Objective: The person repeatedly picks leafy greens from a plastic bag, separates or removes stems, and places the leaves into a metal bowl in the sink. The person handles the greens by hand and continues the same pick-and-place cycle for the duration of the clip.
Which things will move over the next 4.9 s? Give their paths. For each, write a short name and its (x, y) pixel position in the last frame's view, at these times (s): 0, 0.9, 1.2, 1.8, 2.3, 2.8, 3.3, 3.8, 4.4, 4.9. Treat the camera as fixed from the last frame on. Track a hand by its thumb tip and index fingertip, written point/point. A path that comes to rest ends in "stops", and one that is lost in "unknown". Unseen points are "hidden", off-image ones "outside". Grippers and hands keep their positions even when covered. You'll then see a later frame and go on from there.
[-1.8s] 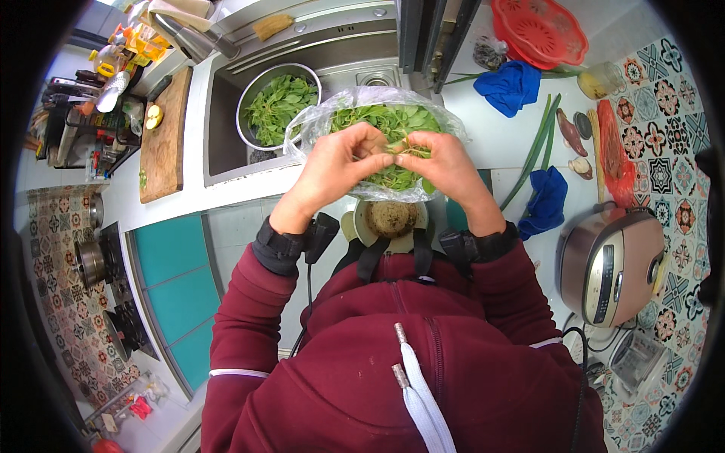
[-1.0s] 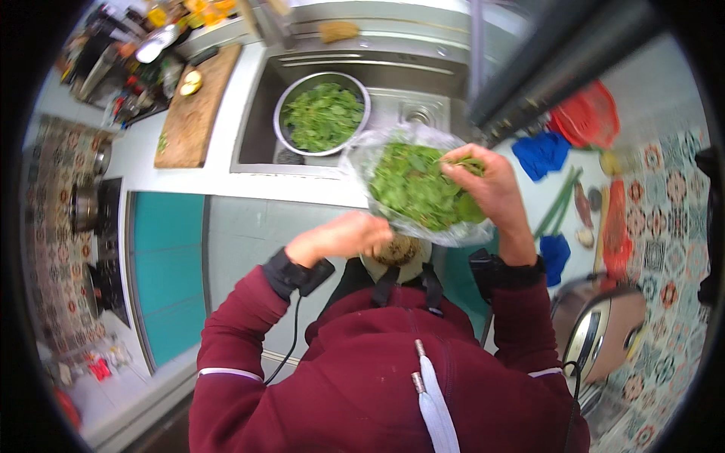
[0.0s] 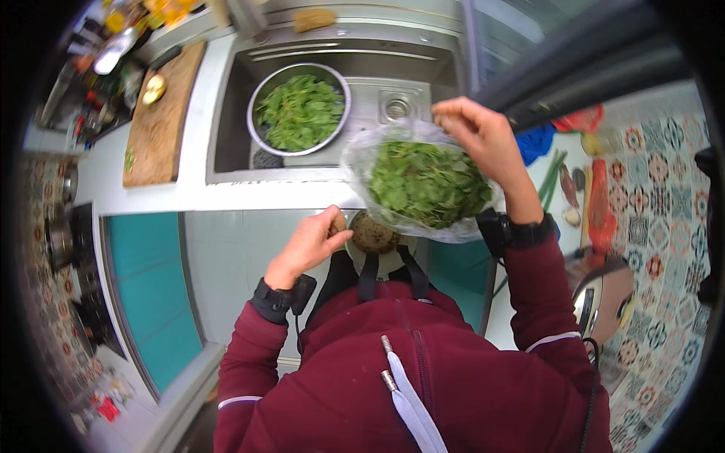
bunch of leafy greens: hidden hidden hidden hidden hidden hidden hidden hidden (467, 177) (494, 193)
left hand: (349, 235)/(338, 229) (401, 168)/(406, 161) (402, 171)/(406, 161) (404, 256)/(403, 247) (396, 221)/(397, 213) (414, 167)/(411, 159) (412, 165)/(411, 155) (423, 178)/(427, 168) (426, 223)/(428, 215) (424, 187)/(432, 178)
right hand: (443, 124)/(436, 113) (458, 199)/(456, 191) (468, 204)/(467, 195) (440, 173)/(441, 156) (447, 173)/(444, 160) (461, 185)/(463, 172) (458, 180)/(460, 169) (462, 183)/(464, 168) (467, 175)/(460, 159) (496, 178)/(485, 157)

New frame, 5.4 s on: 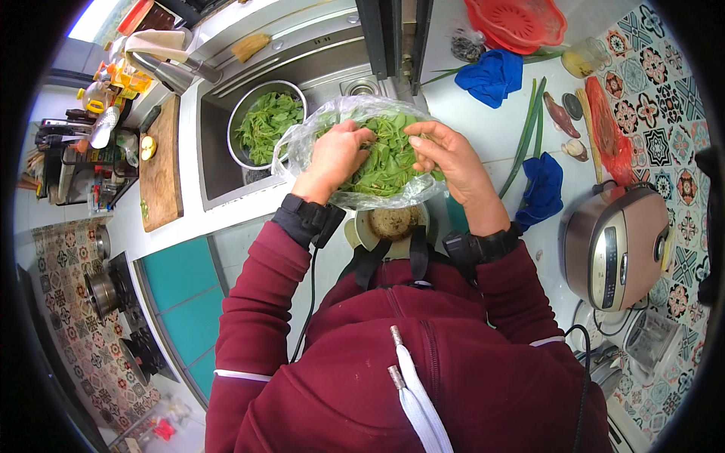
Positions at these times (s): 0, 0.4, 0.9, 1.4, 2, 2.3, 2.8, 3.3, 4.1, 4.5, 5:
bunch of leafy greens: (432, 162) (432, 159) (428, 159) (382, 149) (386, 159) (436, 155) (459, 163) (457, 165) (397, 154) (446, 152) (460, 155)
left hand: (364, 153)/(367, 142) (353, 142)/(353, 135) (364, 135)/(364, 130) (357, 142)/(360, 135) (346, 138)/(349, 138) (376, 225)/(375, 220) (396, 160)/(393, 153) (389, 148)/(381, 144) (369, 165)/(365, 159) (373, 237)/(376, 232) (397, 181)/(400, 177)
right hand: (413, 139)/(404, 132) (413, 137)/(403, 130) (412, 141)/(404, 134) (360, 160)/(365, 123) (373, 164)/(370, 138) (432, 144)/(417, 124) (457, 132)/(446, 124) (445, 144)/(435, 133) (387, 165)/(384, 152) (421, 150)/(415, 135) (448, 130)/(439, 125)

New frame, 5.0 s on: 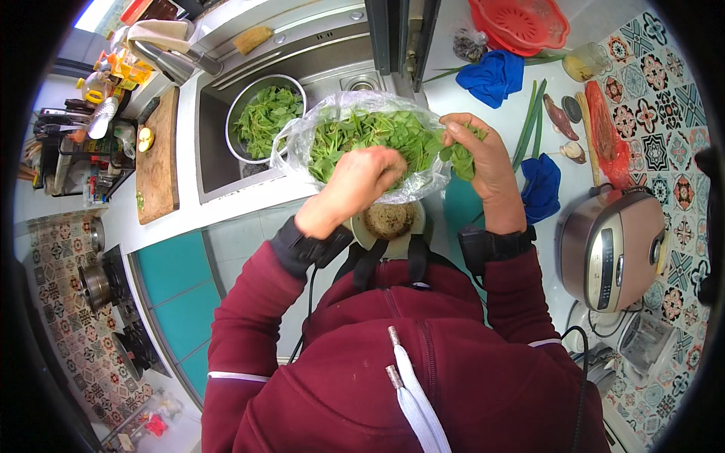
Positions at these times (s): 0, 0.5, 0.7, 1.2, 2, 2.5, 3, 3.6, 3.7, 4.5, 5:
bunch of leafy greens: (461, 152) (472, 156) (467, 154) (397, 141) (385, 143) (403, 139) (383, 140) (444, 151) (453, 156) (391, 150) (426, 141)
left hand: (397, 177)/(399, 173) (423, 161)/(414, 153) (407, 152)/(402, 147) (363, 138)/(359, 137) (360, 133)/(358, 133) (332, 124)/(331, 124) (361, 134)/(357, 132) (374, 225)/(376, 216) (374, 222)/(377, 212) (372, 151)/(368, 146) (384, 220)/(384, 220)
right hand: (450, 127)/(441, 122) (464, 129)/(455, 122) (457, 131)/(448, 125) (377, 154)/(380, 128) (374, 157)/(377, 135) (389, 151)/(396, 121) (365, 151)/(374, 140) (429, 137)/(428, 141) (440, 129)/(438, 137) (382, 156)/(382, 139) (411, 143)/(412, 134)

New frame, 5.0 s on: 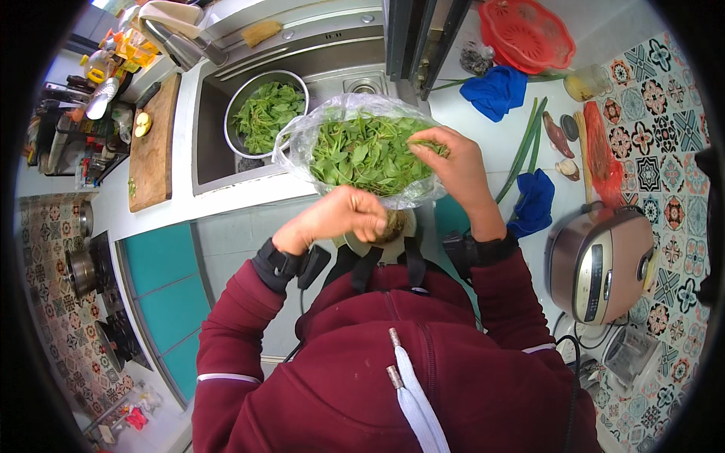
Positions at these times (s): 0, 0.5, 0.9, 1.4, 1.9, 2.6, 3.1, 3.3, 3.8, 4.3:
bunch of leafy greens: (431, 149) (445, 155) (430, 150) (396, 148) (254, 65) hidden hidden hidden hidden hidden
bunch of leafy greens: hidden hidden hidden hidden hidden hidden hidden (394, 152) (384, 151) (378, 131)
left hand: (382, 224)/(382, 224) (359, 117)/(355, 108) (353, 123)/(351, 119) (342, 150)/(343, 138) (319, 239)/(319, 237) (336, 190)/(341, 181) (397, 182)/(403, 162) (395, 183)/(399, 168) (376, 162)/(383, 144) (365, 148)/(366, 129)
right hand: (415, 150)/(417, 141) (425, 142)/(425, 142) (406, 149)/(409, 147) (381, 151)/(384, 140) (252, 86)/(251, 71) (422, 115)/(415, 107) (428, 163)/(424, 147) (426, 162)/(425, 154) (427, 156)/(428, 144) (395, 133)/(389, 121)

